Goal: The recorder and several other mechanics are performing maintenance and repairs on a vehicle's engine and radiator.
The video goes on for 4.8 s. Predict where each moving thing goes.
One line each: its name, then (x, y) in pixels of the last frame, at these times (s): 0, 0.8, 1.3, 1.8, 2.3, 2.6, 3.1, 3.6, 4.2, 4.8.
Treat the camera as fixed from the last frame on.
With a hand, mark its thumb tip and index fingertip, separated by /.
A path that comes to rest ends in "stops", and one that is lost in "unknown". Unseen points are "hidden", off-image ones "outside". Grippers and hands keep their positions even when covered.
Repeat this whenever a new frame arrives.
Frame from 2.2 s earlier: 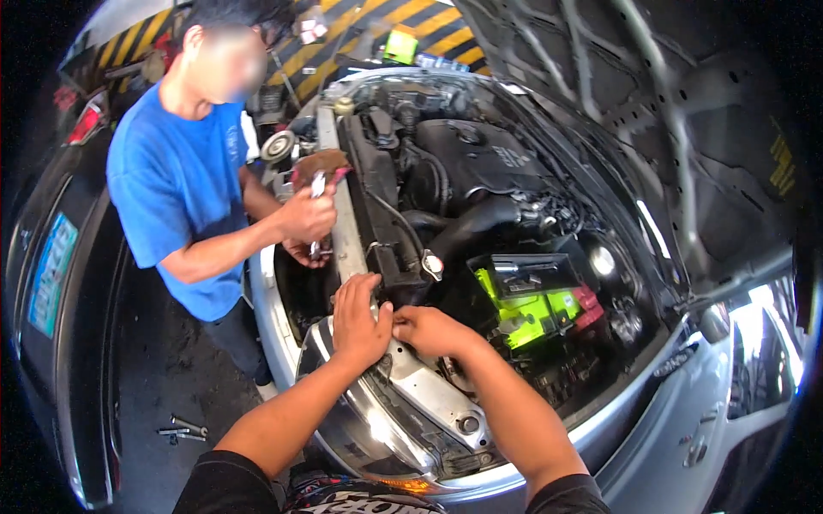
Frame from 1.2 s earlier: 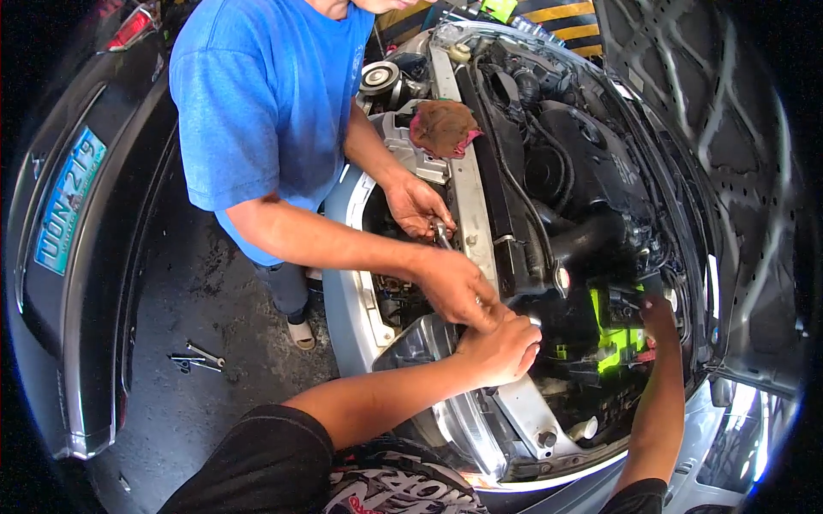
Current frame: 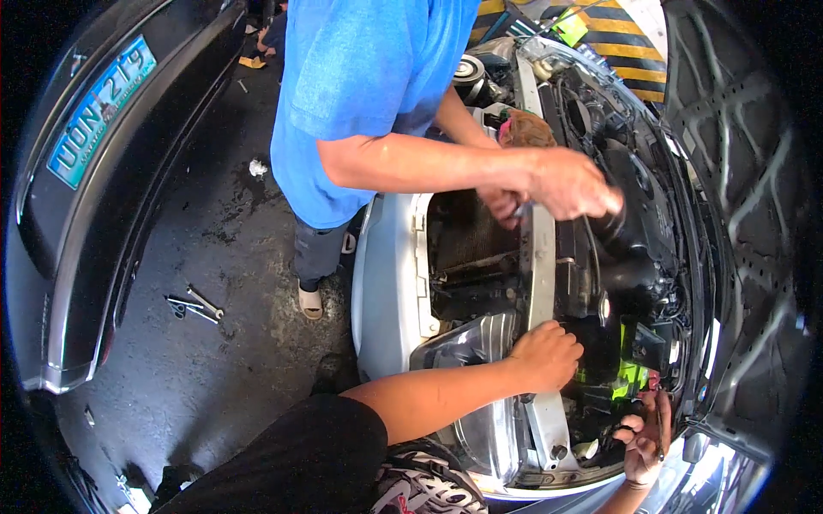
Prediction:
small metal wrench: (661, 430) (592, 372) hidden hidden hidden hidden hidden hidden hidden hidden
left hand: (573, 366)/(570, 357) (496, 262)/(497, 251) (623, 354)/(626, 349) (632, 355)/(635, 349) (647, 356)/(646, 349) (637, 351)/(636, 347) (638, 349)/(640, 344) (636, 360)/(637, 354) (501, 315)/(492, 281) (491, 320)/(476, 280)
right hand: (646, 438)/(662, 389) (583, 385)/(599, 357) (547, 356)/(548, 334) (550, 341)/(557, 316) (527, 336)/(516, 324) unknown

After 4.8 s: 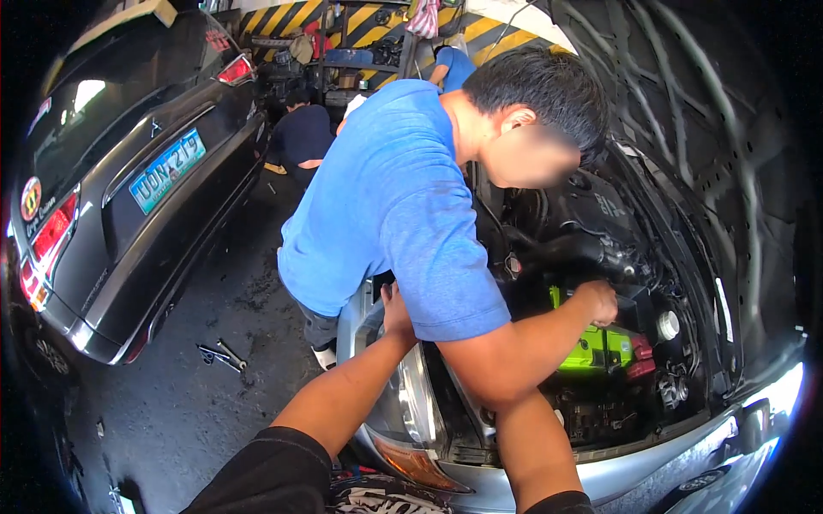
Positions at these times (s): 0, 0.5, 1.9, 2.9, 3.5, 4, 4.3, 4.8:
small metal wrench: hidden hidden (472, 303) (472, 309) (486, 313) (490, 309) (492, 312) (497, 330)
left hand: (424, 298)/(416, 276) (449, 300)/(435, 276) (434, 286)/(420, 267) (439, 291)/(425, 269) (447, 294)/(433, 272) (315, 289)/(314, 285) (377, 278)/(382, 266) (403, 297)/(406, 297)
right hand: (488, 323)/(491, 306) (481, 323)/(486, 305) (476, 325)/(474, 313) (471, 332)/(474, 321) (491, 300)/(492, 312) (495, 316)/(487, 317) (501, 312)/(497, 315) (500, 343)/(493, 338)

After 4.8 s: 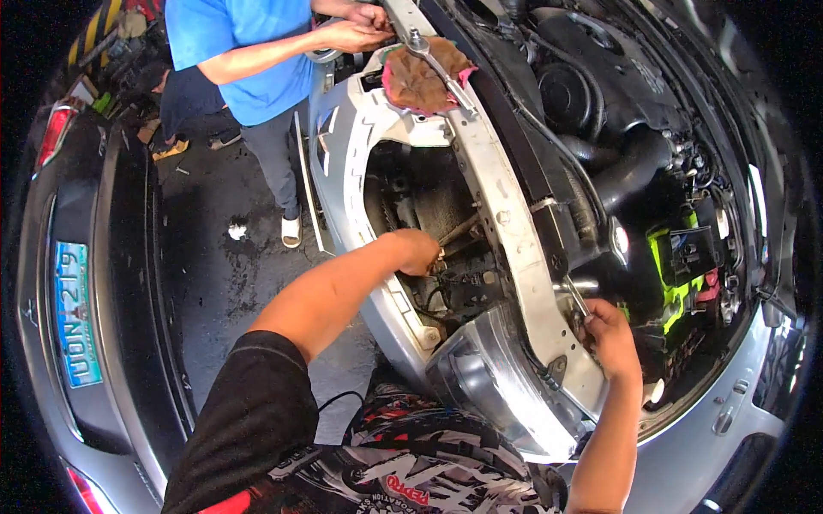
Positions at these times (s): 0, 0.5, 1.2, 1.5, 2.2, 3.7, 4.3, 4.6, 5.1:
small metal wrench: (577, 301) (569, 308) (568, 316) (563, 311) (555, 310) hidden hidden (561, 300) (560, 291)
left hand: (418, 269)/(419, 263) (424, 256)/(424, 253) (421, 250)/(428, 249) (424, 258)/(423, 255) (412, 283)/(420, 272) (419, 296)/(431, 272) (422, 291)/(434, 256) (421, 290)/(432, 255) (410, 260)/(416, 242)
right hand: (588, 321)/(576, 313) (581, 326)/(570, 320) (579, 330)/(570, 317) (566, 322)/(558, 304) (554, 296)/(546, 288) (547, 292)/(541, 291) (545, 305)/(541, 293) (557, 300)/(554, 301) (553, 298)/(548, 290)

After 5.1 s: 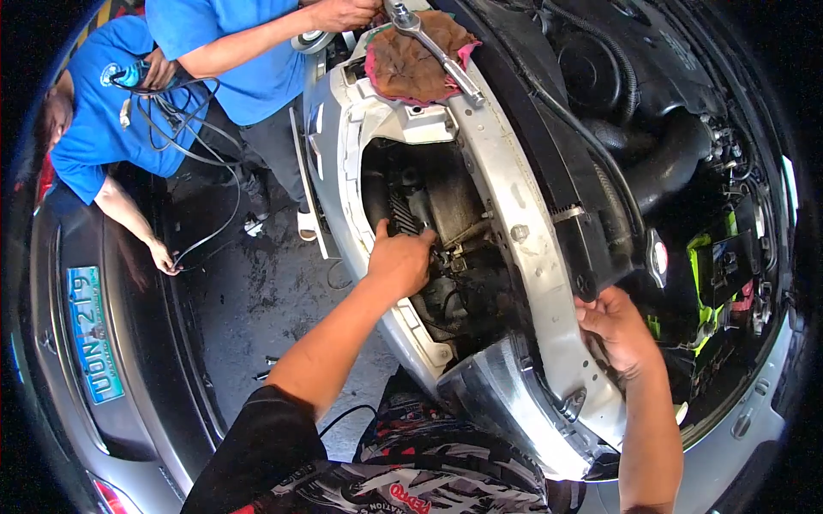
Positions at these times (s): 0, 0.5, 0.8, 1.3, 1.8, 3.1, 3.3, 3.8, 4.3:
small metal wrench: (585, 306) (586, 304) (590, 324) (587, 322) hidden hidden hidden hidden hidden
left hand: (420, 264)/(427, 242) (417, 264)/(422, 250) (417, 266)/(425, 248) (416, 261)/(419, 249) (435, 253)/(430, 239) (436, 264)/(444, 248) (445, 283)/(449, 272) (437, 287)/(451, 278) (432, 281)/(438, 262)
right hand: (577, 314)/(571, 304) (576, 303)/(573, 306) (578, 305)/(577, 316) (580, 299)/(572, 297) (571, 302)/(568, 291) (590, 300)/(589, 304) (579, 303)/(579, 297) (570, 310)/(565, 279) (558, 308)/(552, 283)

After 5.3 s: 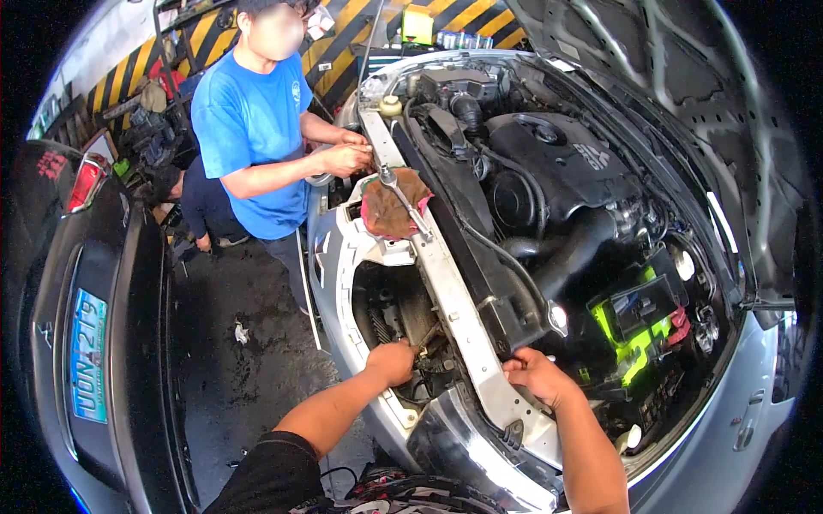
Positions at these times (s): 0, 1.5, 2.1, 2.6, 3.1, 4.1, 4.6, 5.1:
left hand: (405, 373)/(412, 356) (410, 373)/(415, 356) (409, 387)/(414, 368) (417, 367)/(412, 365) (419, 369)/(415, 362) (419, 387)/(412, 377) (421, 385)/(416, 377) (418, 379)/(411, 374)
right hand: (505, 376)/(500, 366) (510, 379)/(502, 363) (515, 373)/(509, 371) (512, 374)/(504, 350) (517, 355)/(510, 353) (518, 381)/(512, 376) (515, 374)/(512, 372) (504, 371)/(502, 372)

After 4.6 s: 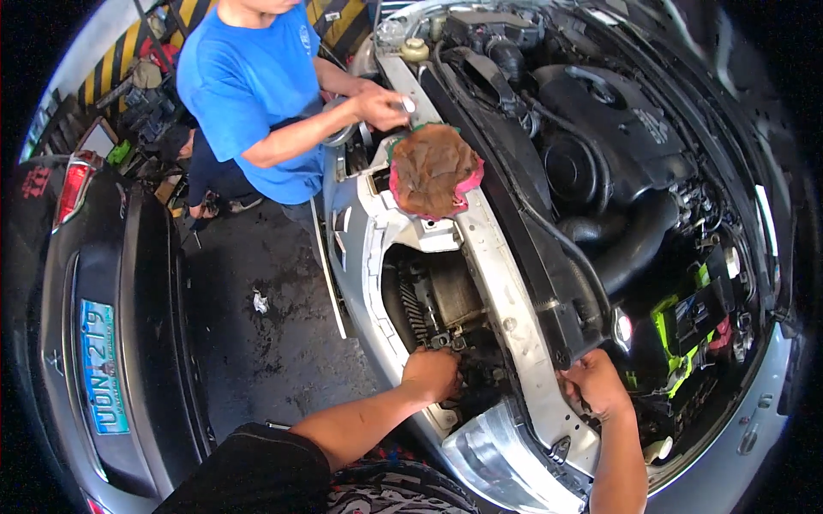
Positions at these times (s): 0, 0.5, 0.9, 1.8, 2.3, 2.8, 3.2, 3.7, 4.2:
small metal wrench: (568, 383) (560, 369) (549, 358) (540, 353) (543, 362) (547, 360) (549, 362) (554, 358) (548, 365)
left hand: (457, 376)/(451, 366) (454, 370)/(446, 363) (452, 364)/(444, 354) (449, 361)/(440, 354) (449, 361)/(438, 350) (451, 363)/(442, 353) stops
right hand: (562, 375)/(559, 373) (551, 373)/(549, 375) (547, 367)/(539, 347) (538, 368)/(530, 344) (539, 379)/(531, 352) (543, 366)/(536, 347) (542, 370)/(536, 360) (545, 366)/(540, 356) (536, 383)/(535, 356)

